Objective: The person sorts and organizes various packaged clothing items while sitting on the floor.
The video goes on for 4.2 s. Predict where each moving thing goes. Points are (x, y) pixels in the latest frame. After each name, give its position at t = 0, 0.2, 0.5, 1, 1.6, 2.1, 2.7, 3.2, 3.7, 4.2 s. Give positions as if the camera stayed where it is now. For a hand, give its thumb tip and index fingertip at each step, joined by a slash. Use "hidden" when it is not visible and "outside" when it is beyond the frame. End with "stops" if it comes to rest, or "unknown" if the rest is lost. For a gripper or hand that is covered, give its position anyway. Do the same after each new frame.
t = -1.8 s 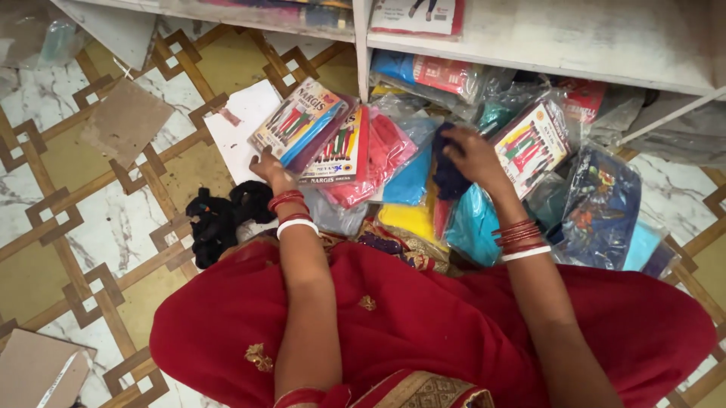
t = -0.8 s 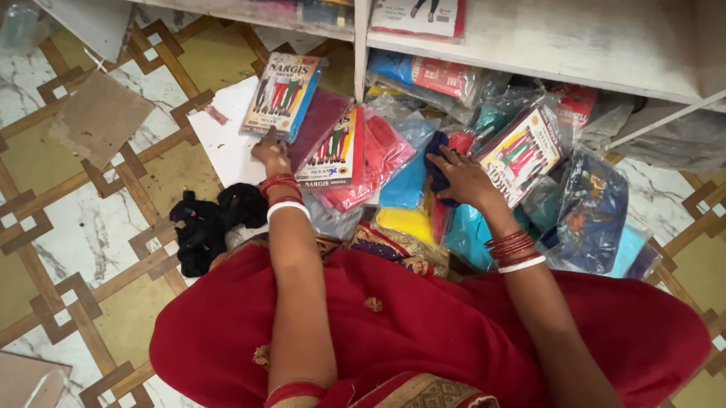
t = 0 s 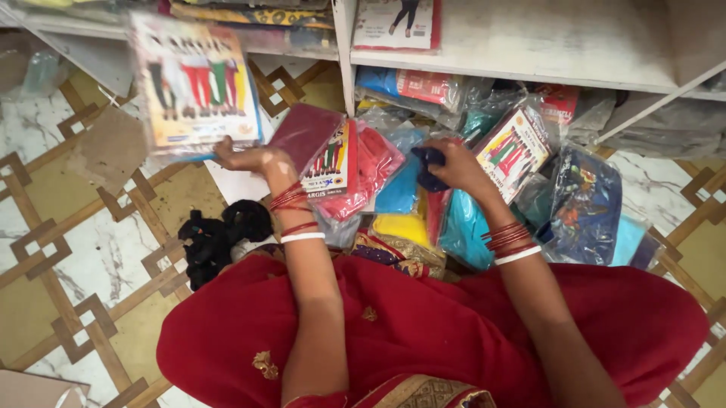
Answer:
navy blue cloth: (429, 169) (441, 136) (482, 101) (502, 128) (543, 129) (471, 113) (550, 85) (471, 120) (557, 110) (502, 112)
blue Nargis leggings packet: (196, 86) (183, 45) (377, 40) (494, 44) (460, 94) (480, 94) (472, 124) (499, 125) (465, 135) (445, 145)
left hand: (219, 144)/(220, 139) (220, 130)/(212, 109) (323, 118)/(322, 83) (426, 133)/(414, 101) (408, 119)/(416, 87) (434, 126)/(444, 95) (426, 123)/(441, 123) (446, 148)/(459, 125) (435, 146)/(451, 119) (432, 144)/(439, 129)
right hand: (432, 170)/(423, 145) (437, 141)/(437, 113) (506, 99)/(494, 81) (512, 123)/(506, 116) (517, 139)/(525, 81) (441, 151)/(458, 112) (516, 115)/(571, 54) (439, 166)/(455, 125) (547, 128)/(572, 75) (478, 131)/(503, 92)

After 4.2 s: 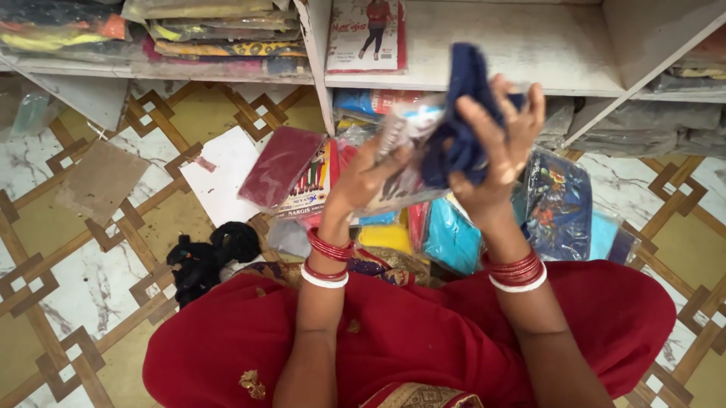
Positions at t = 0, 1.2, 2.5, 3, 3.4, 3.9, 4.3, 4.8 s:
navy blue cloth: (461, 122) (416, 166) (441, 114) (428, 129) (437, 118) (408, 128) (370, 153) (387, 166)
blue Nargis leggings packet: (417, 156) (328, 87) (441, 95) (460, 117) (463, 136) (447, 145) (382, 94) (343, 88)
left hand: (404, 156)/(410, 141) (255, 143)/(262, 100) (398, 126)/(412, 120) (401, 128)/(435, 107) (419, 127)/(444, 109) (383, 118)/(414, 103) (310, 109)/(343, 87) (259, 118)/(286, 81)
right hand: (441, 141)/(459, 104) (413, 165)/(421, 144) (415, 144)/(445, 91) (417, 178)/(417, 121) (422, 155)/(451, 85) (408, 161)/(403, 98) (379, 198)/(357, 141) (371, 197)/(372, 165)

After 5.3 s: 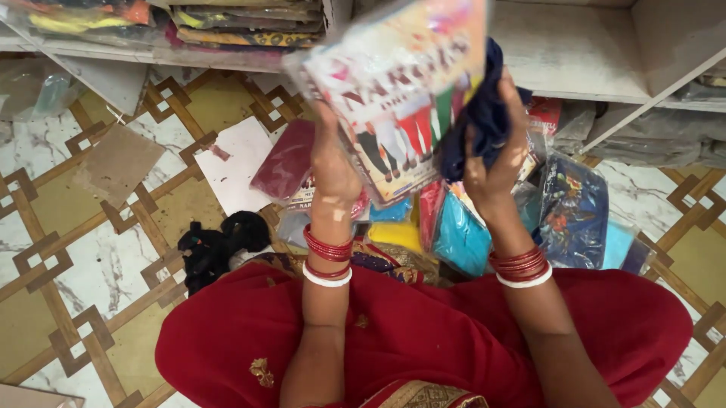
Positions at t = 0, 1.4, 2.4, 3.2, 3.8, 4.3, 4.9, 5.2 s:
navy blue cloth: (481, 116) (492, 148) (491, 149) (489, 150) (489, 150) (502, 144) (423, 139) (445, 135)
blue Nargis leggings packet: (399, 96) (413, 99) (413, 100) (412, 99) (411, 101) (426, 74) (396, 65) (400, 81)
left hand: (316, 107)/(343, 62) (329, 107)/(359, 68) (330, 107)/(359, 70) (330, 107)/(357, 70) (330, 109)/(360, 73) (357, 104)/(336, 57) (394, 119)/(394, 93) (359, 110)/(358, 78)
right hand: (468, 128)/(499, 87) (467, 151)/(482, 132) (467, 152)/(482, 117) (467, 152)/(479, 114) (470, 154)/(478, 115) (471, 137)/(499, 120) (410, 158)/(420, 129) (448, 160)/(454, 109)

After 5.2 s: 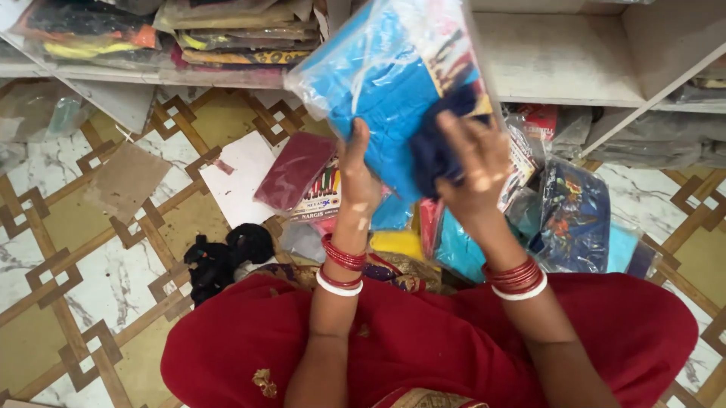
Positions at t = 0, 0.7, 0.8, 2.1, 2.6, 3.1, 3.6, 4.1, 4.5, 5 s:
navy blue cloth: (440, 143) (488, 142) (511, 132) (478, 114) (482, 126) (420, 143) (486, 139) (433, 161) (425, 167) (505, 117)
blue Nargis leggings packet: (395, 93) (471, 122) (471, 120) (385, 103) (404, 115) (343, 94) (359, 94) (345, 86) (349, 83) (399, 96)
left hand: (356, 122)/(355, 91) (420, 143)/(420, 152) (419, 142)/(420, 150) (349, 119)/(367, 90) (369, 118)/(360, 119) (290, 133)/(307, 103) (296, 128)/(315, 98) (299, 148)/(316, 115) (332, 129)/(311, 104) (372, 125)/(376, 127)
right hand: (445, 167)/(447, 118) (467, 159)/(499, 100) (494, 146)/(535, 87) (483, 144)/(495, 84) (498, 143)/(512, 84) (403, 169)/(405, 140) (489, 156)/(527, 102) (441, 155)/(442, 143) (427, 162)/(429, 146) (502, 124)/(533, 100)

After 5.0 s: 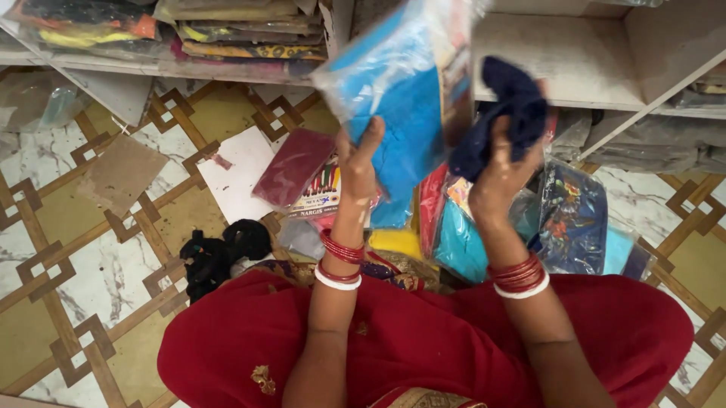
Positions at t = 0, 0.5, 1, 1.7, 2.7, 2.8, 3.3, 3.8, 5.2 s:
navy blue cloth: (505, 116) (512, 123) (471, 144) (487, 135) (517, 162) (526, 174) (545, 200) (544, 200) (531, 175)
blue Nargis leggings packet: (399, 93) (448, 158) (465, 128) (437, 119) (398, 155) (413, 162) (410, 178) (419, 179) (443, 155)
left hand: (372, 122)/(376, 123) (446, 168)/(442, 126) (429, 155)/(431, 123) (394, 142)/(393, 150) (353, 142)/(360, 120) (363, 147)/(371, 126) (366, 160)/(373, 143) (375, 163)/(388, 141) (387, 150)/(390, 145)
right hand: (502, 122)/(532, 99) (506, 147)/(533, 82) (429, 193)/(435, 139) (449, 180)/(480, 116) (551, 100)/(523, 107) (539, 111)/(534, 87) (516, 168)/(507, 152) (521, 173)/(514, 163) (562, 114)/(562, 112)

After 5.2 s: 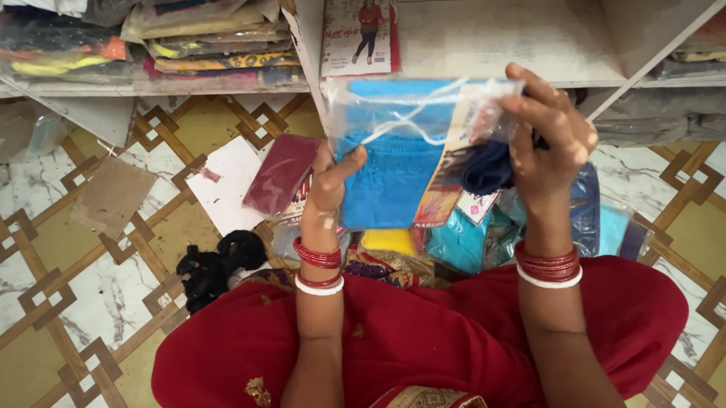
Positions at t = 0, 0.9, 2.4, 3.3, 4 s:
navy blue cloth: (492, 165) (464, 136) (420, 160) (384, 103) (405, 79)
blue Nargis leggings packet: (411, 153) (457, 124) (374, 95) (348, 44) (353, 42)
left hand: (358, 153)/(362, 147) (410, 168)/(404, 122) (329, 124)/(320, 110) (309, 132)/(310, 124) (242, 210)/(240, 205)
right hand: (515, 103)/(513, 101) (406, 193)/(418, 155) (413, 145)/(415, 134) (386, 70)/(396, 62) (387, 59)/(390, 33)

